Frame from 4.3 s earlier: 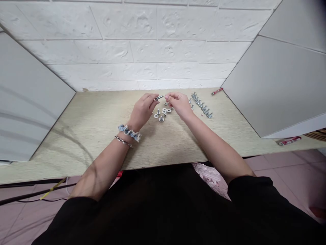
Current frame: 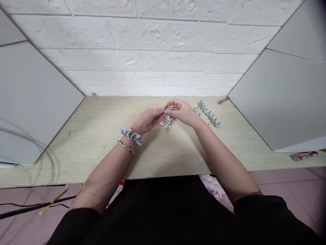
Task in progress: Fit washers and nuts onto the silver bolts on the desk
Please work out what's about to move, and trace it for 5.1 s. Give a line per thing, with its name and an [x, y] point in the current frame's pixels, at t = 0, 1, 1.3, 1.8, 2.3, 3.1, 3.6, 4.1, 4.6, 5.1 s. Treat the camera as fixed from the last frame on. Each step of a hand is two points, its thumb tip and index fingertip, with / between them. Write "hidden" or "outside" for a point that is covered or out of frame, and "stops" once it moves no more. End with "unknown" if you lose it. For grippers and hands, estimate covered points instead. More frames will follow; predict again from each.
silver bolt: [168, 109] [163, 105] [166, 107] [175, 108] [176, 110] [178, 113] hidden hidden hidden hidden
silver bolt with washer: [196, 110] [196, 110] [196, 110] hidden hidden hidden [170, 108] [169, 108] [168, 109] [167, 110]
left hand: [165, 108]/[167, 110] [162, 108]/[164, 106] [165, 110]/[168, 107] [166, 111]/[168, 109] [164, 108]/[166, 108] [161, 107]/[162, 107] [170, 111]/[168, 108] stops
right hand: [164, 113]/[165, 108] [173, 111]/[174, 115] [167, 108]/[164, 108] [175, 105]/[174, 106] [177, 109]/[176, 112] [199, 108]/[196, 108] [175, 107]/[174, 102] [172, 107]/[171, 104] [167, 101]/[169, 115] [166, 104]/[168, 116]

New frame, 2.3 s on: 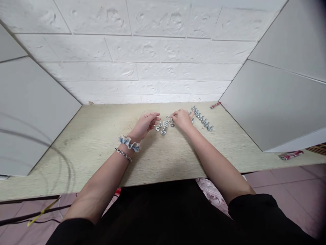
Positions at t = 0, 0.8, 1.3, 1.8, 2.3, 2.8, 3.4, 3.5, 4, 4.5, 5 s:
left hand: [158, 114]/[160, 115] [156, 114]/[157, 113] [164, 117]/[163, 114] [165, 118]/[162, 114] [164, 118]/[165, 114] [163, 117]/[164, 119] [164, 117]/[165, 117] [164, 115]/[164, 119] [159, 110]/[161, 117] [161, 114]/[163, 112] [161, 114]/[162, 111]
right hand: [172, 115]/[172, 118] [193, 113]/[190, 114] [169, 113]/[168, 108] [166, 113]/[165, 110] [161, 109]/[164, 121] [160, 111]/[162, 122] [160, 110]/[161, 120] [160, 111]/[162, 119] [158, 117]/[158, 118] [161, 117]/[158, 116] [161, 109]/[160, 118]

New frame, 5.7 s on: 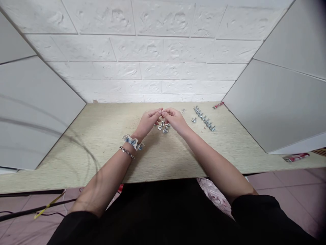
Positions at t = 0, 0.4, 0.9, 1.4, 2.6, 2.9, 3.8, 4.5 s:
right hand: [161, 113]/[162, 114] [162, 116]/[161, 113] [168, 111]/[168, 107] [163, 111]/[166, 119] [164, 109]/[167, 116] [163, 109]/[165, 118] [168, 115]/[163, 109] [163, 110]/[164, 118]

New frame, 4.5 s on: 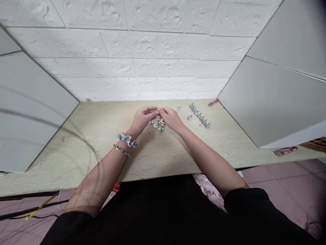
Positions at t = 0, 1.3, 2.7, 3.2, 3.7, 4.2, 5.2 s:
right hand: [158, 108]/[160, 117] [163, 113]/[159, 114] [158, 108]/[161, 116] [161, 109]/[160, 110] [161, 111]/[161, 111] [160, 108]/[162, 117] [159, 109]/[160, 114]

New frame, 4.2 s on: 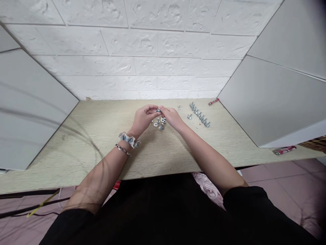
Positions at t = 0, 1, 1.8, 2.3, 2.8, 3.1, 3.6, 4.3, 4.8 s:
right hand: [160, 107]/[162, 115] [159, 108]/[160, 112] [163, 110]/[161, 109] [160, 101]/[162, 117] [160, 107]/[158, 111] [160, 109]/[159, 109] [163, 105]/[158, 110] [163, 102]/[158, 107] [164, 102]/[159, 110]

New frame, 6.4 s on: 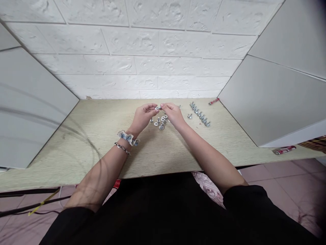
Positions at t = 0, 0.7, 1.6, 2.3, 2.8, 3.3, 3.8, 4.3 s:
right hand: [161, 103]/[159, 109] [162, 104]/[157, 109] [160, 104]/[162, 111] [161, 112]/[158, 105] [159, 107]/[162, 104] [157, 106]/[161, 115] [161, 101]/[163, 113] [168, 105]/[169, 102]

